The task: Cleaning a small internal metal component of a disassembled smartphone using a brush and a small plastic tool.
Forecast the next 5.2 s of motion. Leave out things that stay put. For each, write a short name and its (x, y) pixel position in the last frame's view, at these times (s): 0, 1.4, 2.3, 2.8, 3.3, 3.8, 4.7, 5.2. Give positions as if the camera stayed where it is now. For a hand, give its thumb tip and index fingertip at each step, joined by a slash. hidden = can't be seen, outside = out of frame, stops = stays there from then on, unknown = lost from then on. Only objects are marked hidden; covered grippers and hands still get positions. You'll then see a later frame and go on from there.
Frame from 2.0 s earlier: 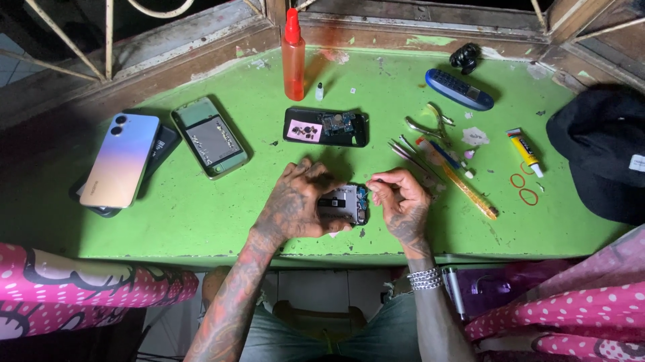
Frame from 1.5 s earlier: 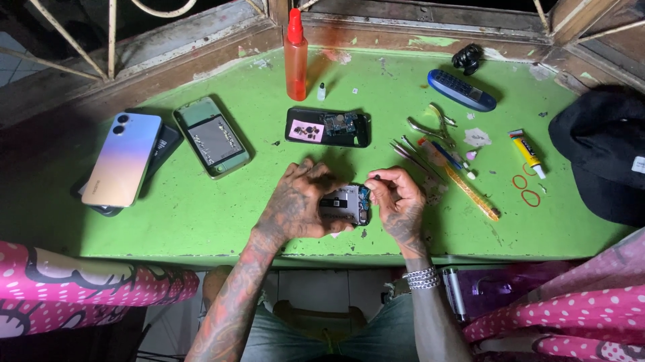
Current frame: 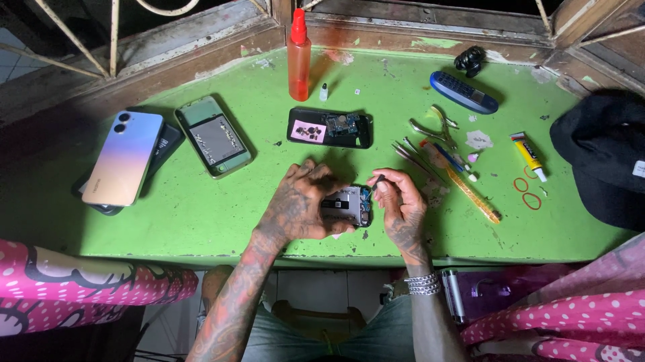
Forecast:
small black screwdriver: (377, 182) (379, 181) (389, 179) (409, 171) (416, 177) (419, 183) stops
pink tweezers: (413, 159) (413, 159) (413, 159) (413, 159) (413, 159) (413, 159) (410, 156) (403, 168)
left hand: (346, 231)/(344, 190) (347, 231)/(347, 187) (345, 231)/(346, 188) (348, 232)/(350, 185) (346, 233)/(352, 186) (356, 212)/(351, 190) (349, 184)/(351, 185) (374, 167)/(374, 151)
right hand: (383, 182)/(376, 172) (376, 183)/(382, 175) (388, 177)/(394, 168) (403, 172)/(412, 160) (410, 179)/(414, 176) (442, 172)/(443, 170) (412, 163)/(413, 158) (402, 178)/(399, 167)

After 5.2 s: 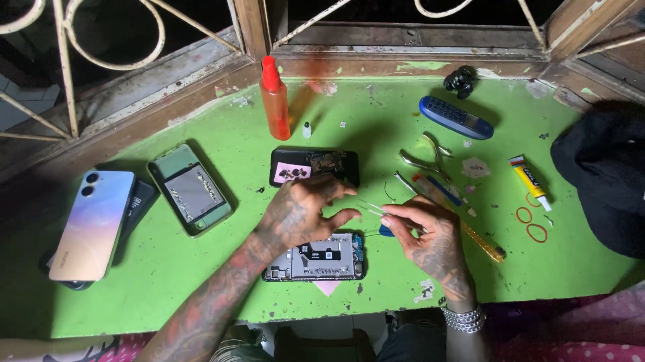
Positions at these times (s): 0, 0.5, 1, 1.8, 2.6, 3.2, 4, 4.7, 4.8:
pink tweezers: (384, 212) (402, 218) (389, 221) (376, 223) (367, 227) (365, 227) (365, 229) (369, 226) (371, 226)
left hand: (354, 210)/(353, 191) (360, 226)/(363, 222) (345, 278)/(334, 234) (345, 284)/(326, 235) stops
right hand: (385, 218)/(381, 208) (373, 226)/(375, 212) (367, 233)/(366, 222) (360, 230)/(357, 222) (356, 236)/(351, 219) (354, 237)/(350, 223) (354, 238)/(353, 228) (351, 237)/(361, 230) (351, 237)/(361, 229)

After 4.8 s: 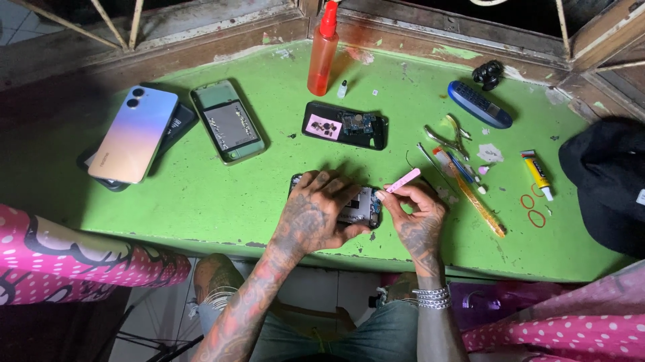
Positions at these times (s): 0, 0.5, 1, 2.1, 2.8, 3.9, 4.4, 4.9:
pink tweezers: (401, 182) (414, 181) (408, 177) (411, 182) stops
right hand: (376, 193)/(387, 188) (385, 195)/(394, 186) (389, 191)/(394, 177) (389, 195)/(394, 185) (393, 193)/(390, 185) stops

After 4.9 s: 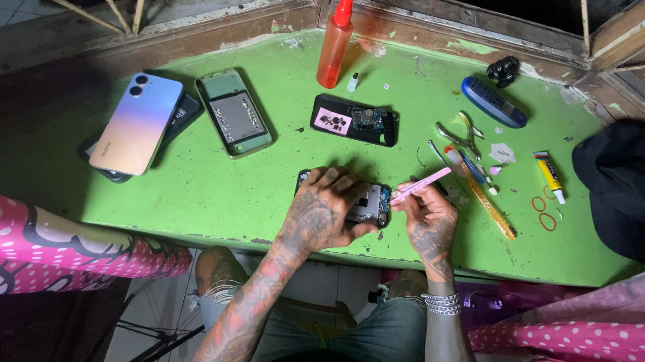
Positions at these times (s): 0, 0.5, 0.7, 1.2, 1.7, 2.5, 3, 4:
pink tweezers: (420, 184) (411, 183) (411, 181) (414, 181) (410, 181) stops
left hand: (375, 229)/(365, 188) (376, 228)/(365, 188) (377, 228)/(365, 188) (378, 229)/(365, 188) (377, 228)/(368, 187) (378, 231)/(377, 201) (377, 230)/(375, 202) (373, 230)/(369, 189)
right hand: (403, 193)/(401, 186) (395, 193)/(396, 185) (394, 198)/(398, 187) (398, 199)/(399, 190) (397, 199)/(398, 191) (393, 197)/(395, 193) stops

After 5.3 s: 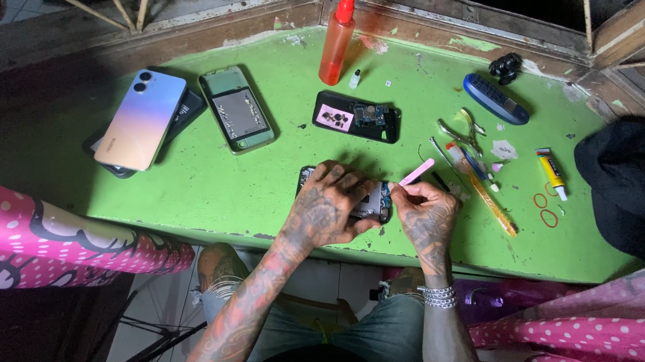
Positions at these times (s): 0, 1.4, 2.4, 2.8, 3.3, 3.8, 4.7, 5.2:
pink tweezers: (414, 174) (417, 173) (434, 183) (437, 192) (472, 185) (428, 179) stops
right hand: (393, 186)/(401, 189) (399, 191)/(402, 192) (411, 193)/(411, 182) (426, 189)/(423, 183) (452, 178)/(465, 173) (426, 187)/(432, 176) (469, 188)/(474, 180) (447, 180)/(444, 179)

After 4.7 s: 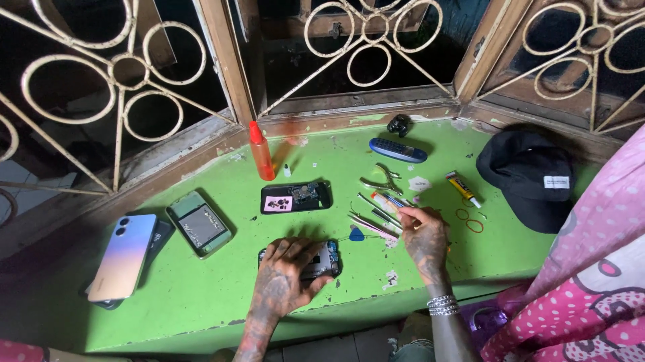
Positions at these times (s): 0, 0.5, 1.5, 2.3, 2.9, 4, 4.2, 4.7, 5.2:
orange toothbrush: (403, 214) (407, 218) (395, 222) (379, 248) stops
right hand: (401, 219)/(400, 212) (385, 218)/(383, 219) (395, 218)/(393, 212) (366, 247)/(358, 245) stops

